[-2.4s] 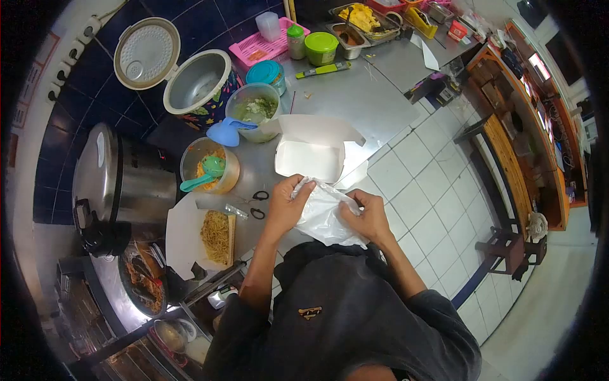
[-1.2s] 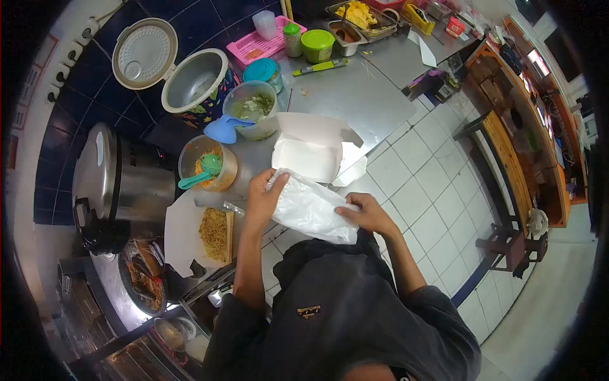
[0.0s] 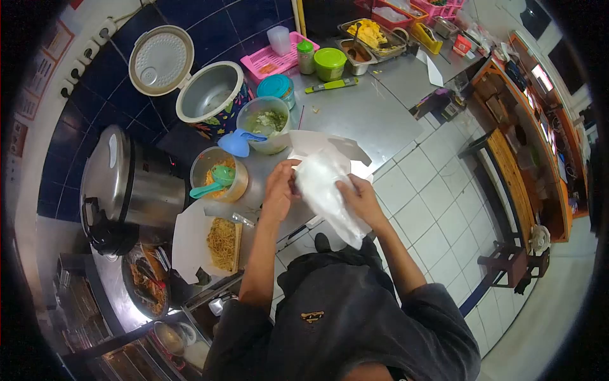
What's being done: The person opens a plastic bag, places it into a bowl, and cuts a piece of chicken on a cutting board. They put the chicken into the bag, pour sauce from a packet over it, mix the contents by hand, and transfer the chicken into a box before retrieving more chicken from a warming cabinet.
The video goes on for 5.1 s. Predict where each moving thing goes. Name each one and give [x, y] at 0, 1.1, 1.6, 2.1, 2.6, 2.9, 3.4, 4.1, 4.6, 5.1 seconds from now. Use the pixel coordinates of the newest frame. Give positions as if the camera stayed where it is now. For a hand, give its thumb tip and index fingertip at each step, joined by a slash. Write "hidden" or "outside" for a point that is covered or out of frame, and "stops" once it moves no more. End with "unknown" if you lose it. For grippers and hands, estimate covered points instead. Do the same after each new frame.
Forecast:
white plastic bag: [329, 192] [343, 203] [339, 201] [337, 210] [345, 214] [344, 217] [338, 229] [318, 169] [328, 172] [326, 185]
left hand: [299, 170]/[304, 164] [314, 182]/[311, 177] [320, 191]/[322, 193] [316, 202]/[308, 190] [316, 214]/[320, 198] [329, 226]/[332, 209] [329, 220]/[328, 216] [306, 171]/[305, 162] [312, 187]/[318, 168] [320, 181]/[311, 161]
right hand: [339, 183]/[338, 186] [358, 188]/[358, 199] [360, 186]/[351, 197] [360, 208]/[360, 193] [361, 228]/[357, 207] [359, 225]/[357, 209] [345, 208]/[344, 198] [327, 165]/[333, 158] [339, 174]/[346, 157] [339, 182]/[339, 173]

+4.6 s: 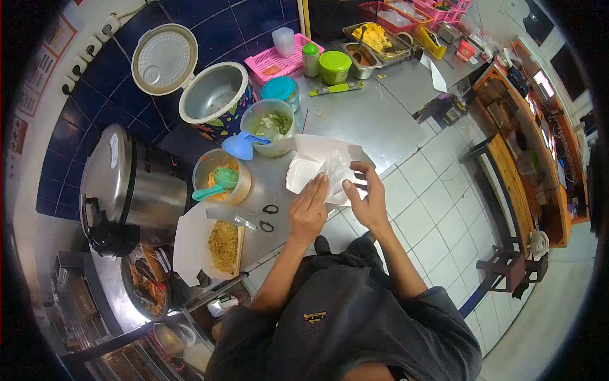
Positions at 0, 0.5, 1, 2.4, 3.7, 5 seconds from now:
white plastic bag: [335, 178] [332, 191] [318, 180] [316, 167] [317, 181] [317, 181]
left hand: [319, 192]/[325, 174] [326, 187]/[317, 166] [308, 165]/[302, 158] [325, 179]/[317, 176] [298, 239]/[290, 235] outside
right hand: [346, 180]/[353, 163] [345, 188]/[345, 179] [325, 166]/[329, 155] [336, 179]/[335, 177] [303, 216]/[305, 215] outside

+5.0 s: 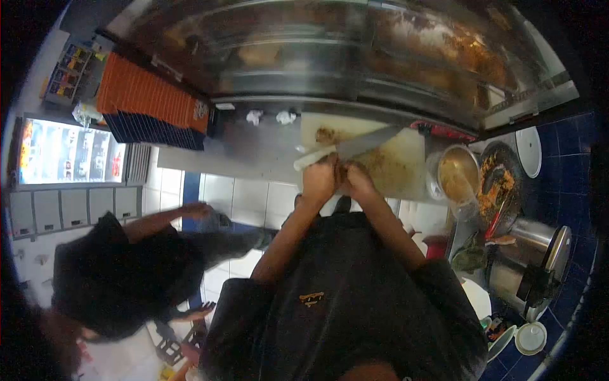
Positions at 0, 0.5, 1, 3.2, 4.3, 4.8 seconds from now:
left hand: [339, 164]/[334, 158] [371, 180]/[363, 178] [404, 210]/[400, 206] unknown
right hand: [340, 160]/[334, 163] [390, 142]/[368, 135] [468, 133]/[441, 108] unknown

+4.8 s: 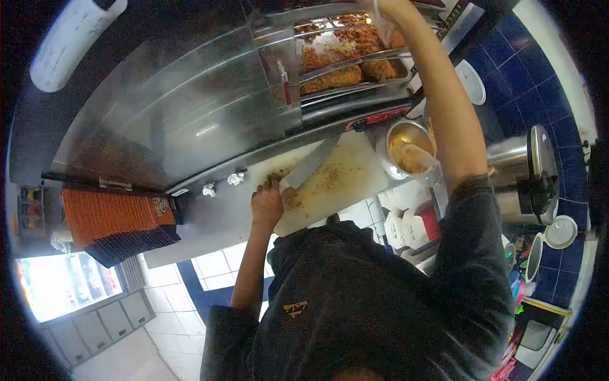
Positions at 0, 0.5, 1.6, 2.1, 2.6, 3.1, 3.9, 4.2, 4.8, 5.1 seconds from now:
large white-handled knife: [304, 170] [304, 168] [318, 186] [283, 188] [319, 180] [321, 174] [331, 172] [337, 177] [343, 168] [342, 178]
left hand: [283, 191]/[273, 179] [284, 191]/[271, 178] [295, 218]/[290, 198] [264, 223]/[258, 215] [291, 210]/[286, 203] [299, 201]/[292, 193] [313, 196]/[305, 190] [313, 204]/[304, 196] [326, 194]/[317, 187] [322, 204]/[312, 197]
right hand: outside outside outside [342, 173]/[345, 172] [329, 193]/[335, 181] [329, 194]/[332, 182] [330, 195]/[332, 179] [335, 200]/[342, 182] stops

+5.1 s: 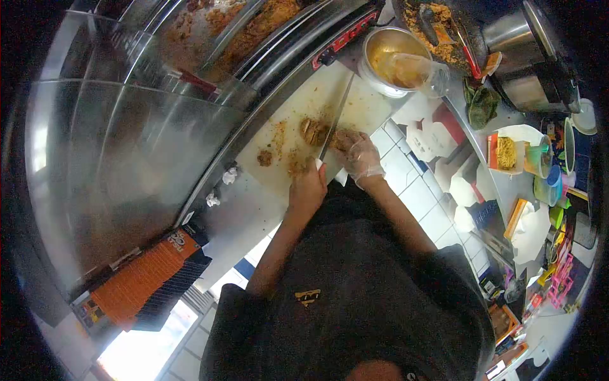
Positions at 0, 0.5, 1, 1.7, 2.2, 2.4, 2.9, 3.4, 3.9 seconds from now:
large white-handled knife: [334, 124] [341, 130] [328, 139] [315, 158] [305, 162] [306, 163] [306, 169] [317, 160] [317, 160]
piece of fried chicken: [324, 135] [325, 134] [331, 134] [321, 132] [313, 138] stops
left hand: [325, 163]/[312, 159] [328, 171]/[315, 165] [321, 190]/[310, 184] [344, 190]/[340, 197] [334, 194]/[329, 201] [338, 199]/[332, 206] [337, 205]/[331, 212] [343, 200]/[334, 207] [341, 197]/[333, 206]
right hand: [337, 151]/[339, 133] [348, 155]/[350, 132] [351, 150]/[341, 127] [344, 144]/[306, 115] [330, 158]/[308, 117] [335, 150]/[298, 113] [333, 153]/[302, 118] [331, 145]/[302, 118] [314, 123]/[293, 117]

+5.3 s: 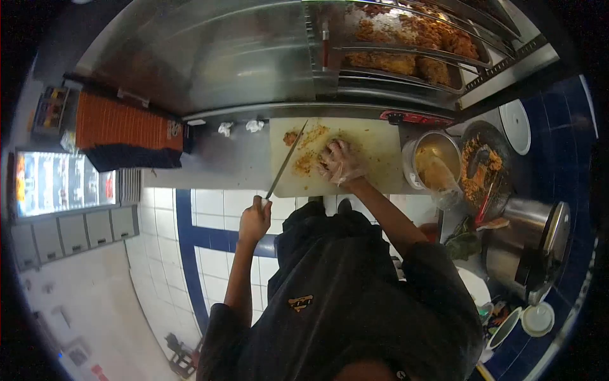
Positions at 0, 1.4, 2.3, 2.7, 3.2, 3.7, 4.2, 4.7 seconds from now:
large white-handled knife: [285, 162] [299, 154] [338, 143] [348, 153] [341, 140] [322, 150] [331, 155] [331, 155]
piece of fried chicken: [335, 156] [444, 141] [429, 160] stops
sliding glass cabinet door: [249, 52] [249, 52] [249, 52] [249, 52] [249, 52] [249, 52] [259, 43] [380, 32]
left hand: [270, 202]/[261, 200] [270, 188]/[263, 182] [306, 179]/[307, 168] [308, 182]/[310, 172] [300, 169]/[300, 162] [285, 173]/[282, 159] [340, 83]/[330, 48] [424, 80]/[427, 45]
right hand: [319, 167]/[321, 149] [431, 125]/[443, 127] [325, 178]/[313, 179] [328, 182]/[316, 179] [327, 198]/[320, 183] [352, 158]/[339, 153] [406, 194]/[402, 187] [456, 188]/[455, 189]

